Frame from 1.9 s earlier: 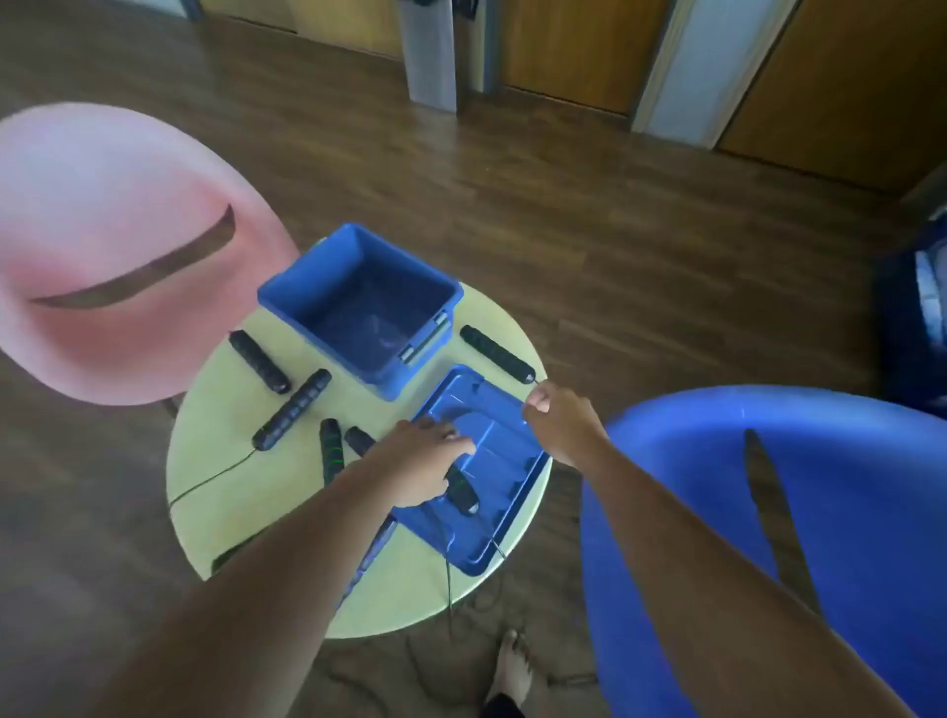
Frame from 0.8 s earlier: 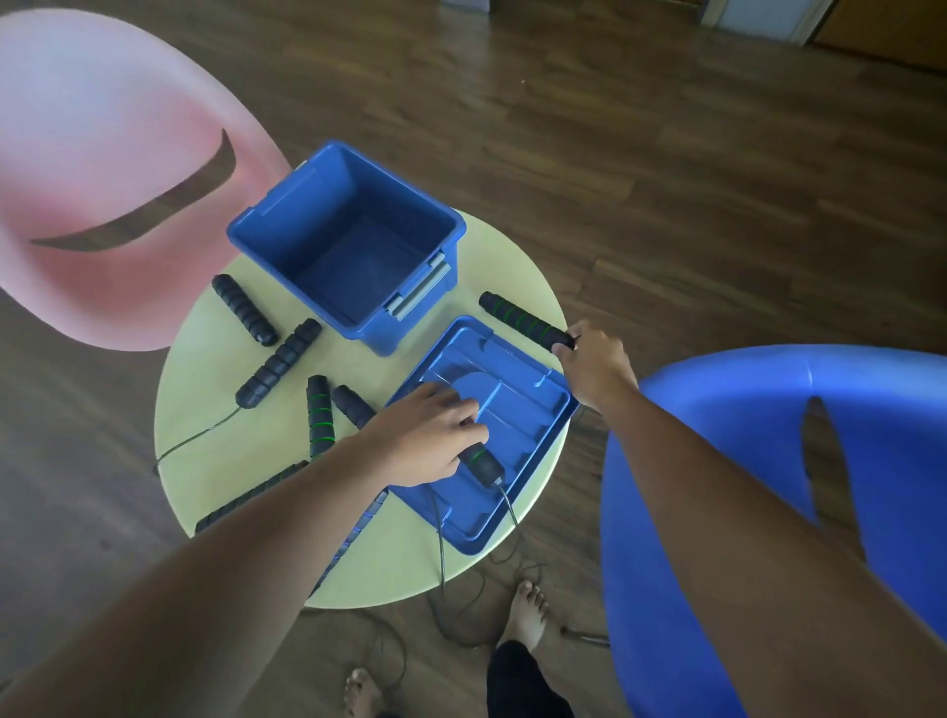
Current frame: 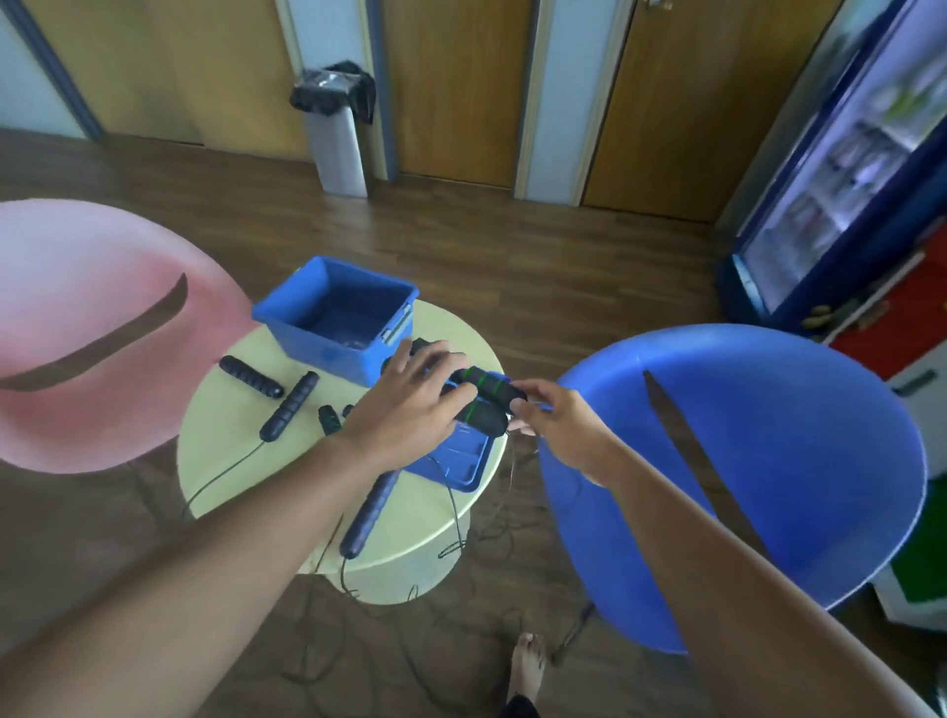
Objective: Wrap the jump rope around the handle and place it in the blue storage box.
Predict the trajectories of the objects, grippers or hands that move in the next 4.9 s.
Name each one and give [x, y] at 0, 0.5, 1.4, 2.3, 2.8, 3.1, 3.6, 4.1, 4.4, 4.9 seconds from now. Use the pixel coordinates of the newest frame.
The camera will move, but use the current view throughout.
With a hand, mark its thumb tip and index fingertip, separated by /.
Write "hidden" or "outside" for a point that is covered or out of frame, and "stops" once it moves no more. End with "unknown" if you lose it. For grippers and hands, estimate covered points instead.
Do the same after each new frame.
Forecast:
jump rope with green-striped black handles: [476, 400] [443, 364] [346, 261] [192, 248] [160, 291] [143, 272] [370, 384] [302, 282] [301, 242] [398, 371]
left hand: [440, 408]/[451, 393] [398, 401]/[418, 342] [378, 297]/[354, 308] [188, 188]/[225, 218] [131, 232]/[188, 248] [141, 200]/[168, 244] [378, 322]/[373, 380] [302, 283]/[302, 276] [309, 273]/[266, 222] [377, 417]/[378, 330]
right hand: [513, 405]/[505, 394] [488, 354]/[467, 359] [467, 276]/[467, 292] [443, 360]/[473, 369] [422, 340]/[467, 364] [419, 346]/[457, 365] [419, 271]/[442, 289] [405, 312]/[422, 353] [403, 339]/[418, 359] [407, 267]/[419, 299]

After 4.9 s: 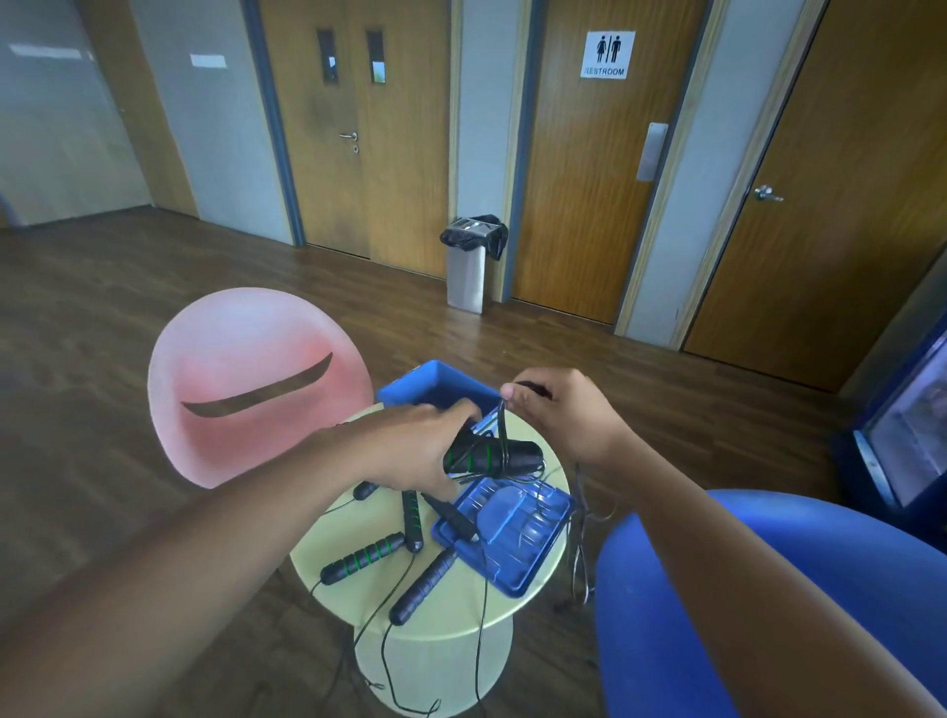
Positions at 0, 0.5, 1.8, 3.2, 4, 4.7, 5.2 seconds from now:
jump rope with green-striped black handles: [481, 456] [475, 333] [478, 298] [446, 335] [360, 362] [429, 456] [370, 384]
left hand: [459, 486]/[473, 425] [468, 369]/[473, 330] [462, 318]/[465, 313] [426, 334]/[441, 321] [352, 365]/[352, 338] [421, 461]/[439, 431] [355, 386]/[366, 360]
right hand: [502, 387]/[506, 410] [537, 355]/[533, 401] [490, 402]/[510, 433] [485, 391]/[491, 406] [485, 414]/[507, 452] [518, 307]/[512, 330] [507, 459]/[519, 450]

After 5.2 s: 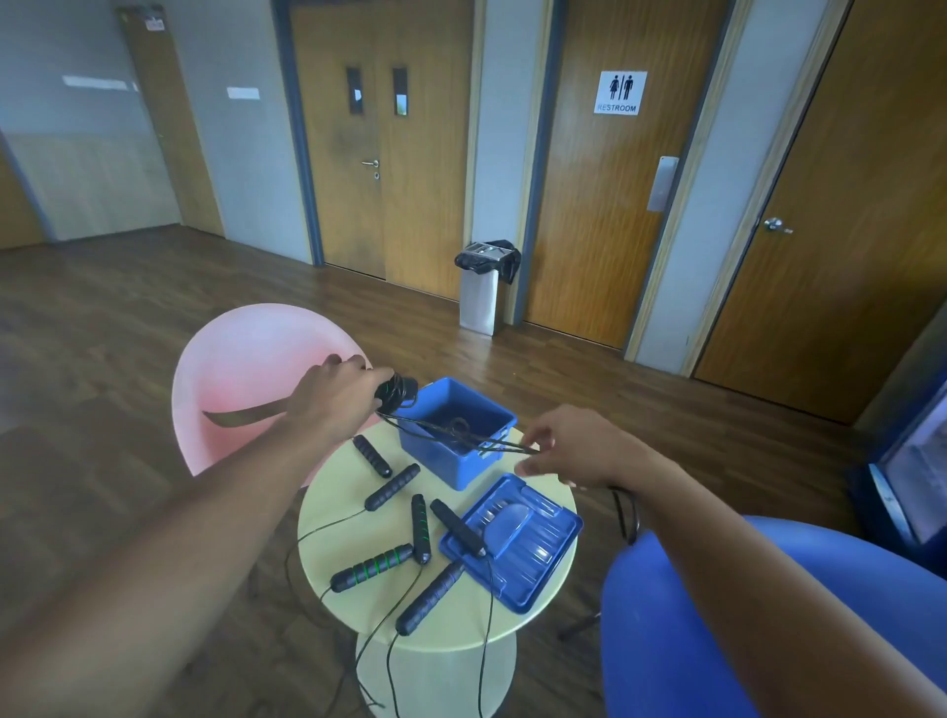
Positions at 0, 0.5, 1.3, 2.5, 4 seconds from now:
jump rope with green-striped black handles: [391, 394] [404, 409] [453, 486] [379, 348] [429, 365]
left hand: [376, 395]/[386, 373] [386, 408]/[407, 384] [433, 473]/[455, 461] [368, 347]/[357, 345] [398, 373]/[407, 372]
right hand: [516, 468]/[528, 460] [517, 342]/[521, 382] [582, 314]/[563, 340] [510, 440]/[500, 441] [509, 418]/[510, 439]

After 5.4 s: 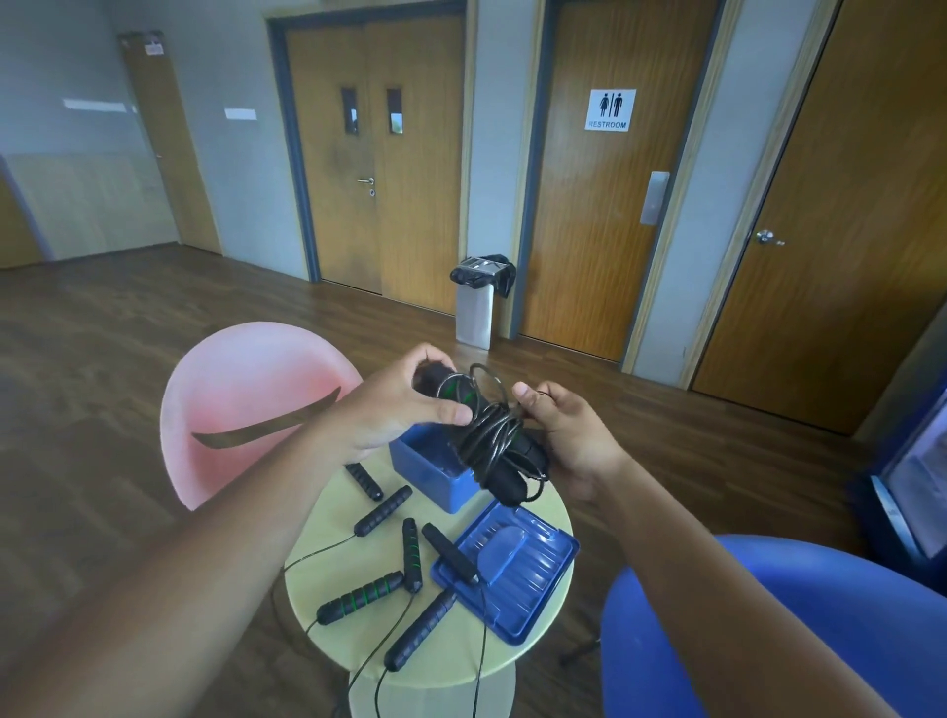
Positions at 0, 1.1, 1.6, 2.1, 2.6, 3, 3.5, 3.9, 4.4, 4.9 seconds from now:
jump rope with green-striped black handles: [481, 432] [449, 398] [424, 393] [430, 401] [421, 410] [433, 415] [440, 405] [451, 390] [488, 413] [523, 419]
left hand: [476, 426]/[458, 381] [461, 342]/[462, 356] [423, 325]/[431, 344] [437, 337]/[432, 345] [440, 347]/[438, 360] [454, 356]/[463, 363] [445, 325]/[451, 342] [452, 306]/[460, 325] [483, 346]/[491, 361] [520, 366]/[505, 347]
right hand: [511, 388]/[532, 410] [476, 370]/[488, 412] [463, 384]/[483, 407] [496, 366]/[489, 361] [481, 345]/[471, 374] [485, 333]/[472, 359] [485, 358]/[454, 369] [484, 358]/[443, 368] [506, 360]/[481, 381] [543, 370]/[507, 395]

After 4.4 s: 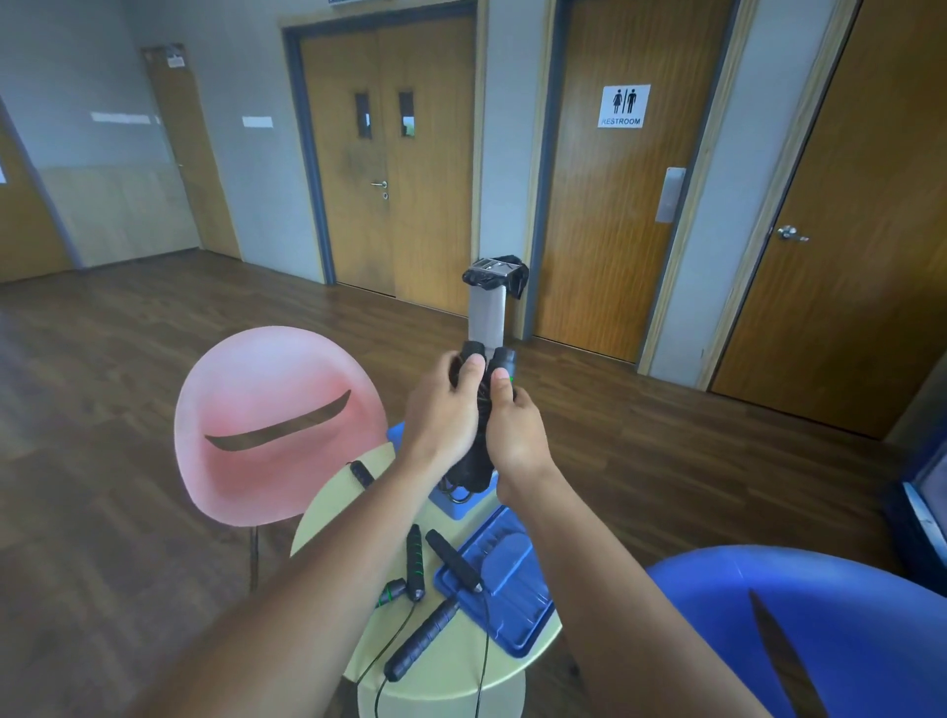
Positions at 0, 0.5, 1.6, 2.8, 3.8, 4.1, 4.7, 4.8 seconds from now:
jump rope with green-striped black handles: [479, 422] [520, 428] [544, 425] [455, 390] [464, 421] [458, 433] [471, 479] [470, 479]
left hand: [474, 353]/[482, 368] [513, 373]/[499, 353] [536, 362]/[538, 349] [458, 374]/[438, 380] [469, 416]/[473, 411] [467, 429]/[465, 427] [485, 470]/[478, 468] [486, 467]/[478, 463]
right hand: [499, 367]/[474, 388] [537, 377]/[502, 403] [549, 370]/[519, 398] [480, 356]/[477, 384] [501, 392]/[492, 416] [498, 416]/[497, 429] [491, 457]/[497, 467] [491, 456]/[497, 468]

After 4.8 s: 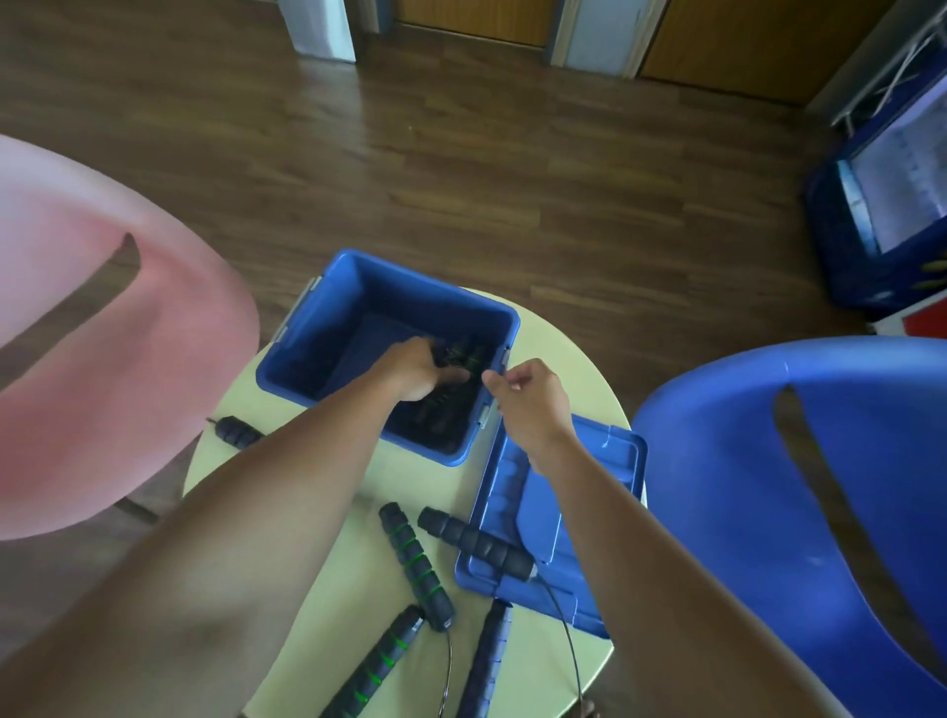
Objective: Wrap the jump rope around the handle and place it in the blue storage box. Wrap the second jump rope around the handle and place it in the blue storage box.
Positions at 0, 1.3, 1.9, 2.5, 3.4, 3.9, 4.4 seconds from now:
jump rope with green-striped black handles: [450, 394] [472, 459] stops
jump rope with blue-striped black handles: [478, 543] [478, 543] [484, 550] [531, 657] outside hidden hidden
left hand: [473, 370]/[447, 352] [505, 685]/[517, 636] [490, 671]/[511, 639] [529, 715]/[534, 662] unknown
right hand: [490, 367]/[505, 383] [533, 569]/[537, 534] [519, 584]/[523, 551] outside/[564, 688] outside unknown

